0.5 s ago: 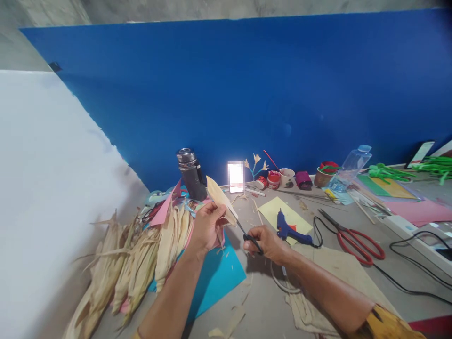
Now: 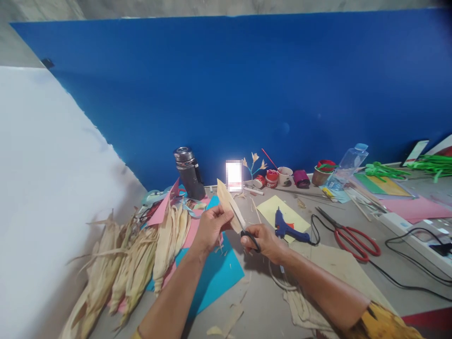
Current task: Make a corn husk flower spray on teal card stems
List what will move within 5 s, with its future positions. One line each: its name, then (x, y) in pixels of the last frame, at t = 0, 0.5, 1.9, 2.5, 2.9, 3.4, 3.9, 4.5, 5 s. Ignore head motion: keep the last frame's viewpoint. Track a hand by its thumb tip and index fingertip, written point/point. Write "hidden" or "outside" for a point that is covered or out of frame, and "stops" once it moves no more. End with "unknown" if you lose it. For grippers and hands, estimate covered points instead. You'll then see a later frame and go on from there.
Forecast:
corn husk piece: (229, 205) (236, 212) (239, 225) (241, 234) (233, 227) (219, 227) (236, 240) stops
black-handled scissors: (244, 232) (247, 230) (248, 230) (250, 226) (247, 228) (250, 244) (246, 233) stops
left hand: (235, 212)/(233, 214) (241, 218)/(237, 221) (240, 220)/(238, 222) (243, 227)/(237, 230) (236, 220)/(235, 223) (217, 218)/(214, 220) (238, 232)/(238, 233) stops
right hand: (240, 240)/(247, 249) (240, 238)/(248, 246) (240, 237)/(250, 246) (242, 231)/(249, 242) (248, 228)/(242, 244) (269, 238)/(249, 275) (244, 238)/(246, 251) (240, 243)/(249, 256) (241, 245)/(251, 257)

